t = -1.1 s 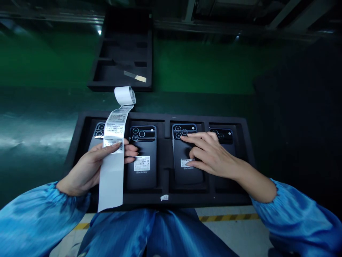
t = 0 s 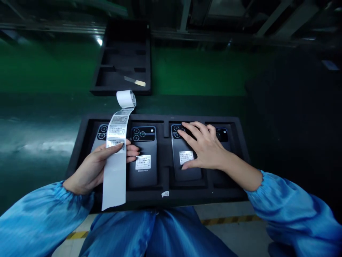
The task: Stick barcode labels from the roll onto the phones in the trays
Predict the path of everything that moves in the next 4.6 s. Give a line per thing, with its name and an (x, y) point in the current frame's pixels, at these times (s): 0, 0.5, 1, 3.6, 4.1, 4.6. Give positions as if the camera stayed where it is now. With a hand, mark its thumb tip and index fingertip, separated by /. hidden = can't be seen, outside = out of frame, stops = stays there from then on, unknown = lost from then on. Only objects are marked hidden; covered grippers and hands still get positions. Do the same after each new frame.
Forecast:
white barcode label roll with trailing strip: (116, 141) (116, 141) (116, 141) (50, 157) (10, 156) outside
black foam tray holding four phones: (164, 158) (164, 158) (164, 158) (164, 158) (133, 144) (129, 150)
left hand: (128, 145)/(130, 142) (125, 146)/(129, 142) (126, 146)/(129, 143) (60, 141)/(73, 135) unknown
right hand: (181, 164)/(180, 131) (179, 146)/(180, 127) (186, 144)/(180, 131) (276, 164)/(257, 150) (212, 172)/(208, 146) (207, 164)/(209, 140)

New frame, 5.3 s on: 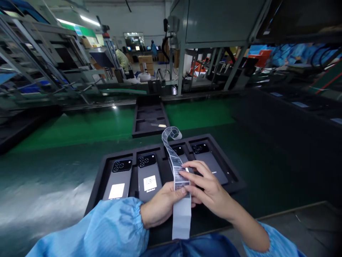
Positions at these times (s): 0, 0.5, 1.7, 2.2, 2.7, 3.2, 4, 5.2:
white barcode label roll with trailing strip: (180, 176) (174, 180) (172, 172) (168, 174) (169, 164) (168, 165) (173, 164) (172, 164)
single barcode label: hidden hidden (184, 181) (219, 160) (194, 146) (210, 145) (211, 167) (211, 167)
left hand: (189, 187)/(196, 188) (177, 172)/(185, 172) (171, 166)/(180, 167) (176, 170)/(175, 169) (179, 164)/(181, 172) (174, 166)/(181, 169) (179, 162)/(184, 167) (178, 162)/(183, 169)
right hand: (188, 184)/(179, 173) (184, 186)/(176, 179) (197, 180)/(190, 181) (225, 159)/(222, 158) (209, 177)/(198, 145) (217, 144)/(213, 142) (209, 161)/(212, 164) (209, 161)/(212, 165)

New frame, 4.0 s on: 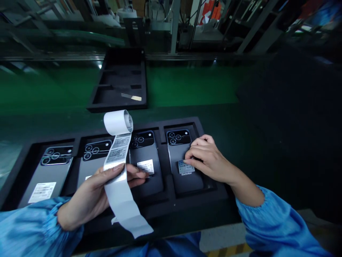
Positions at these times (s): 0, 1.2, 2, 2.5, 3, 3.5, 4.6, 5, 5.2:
single barcode label: (186, 167) (185, 166) (185, 166) (184, 165) (184, 165) (184, 165) (181, 165) (179, 162) (179, 162)

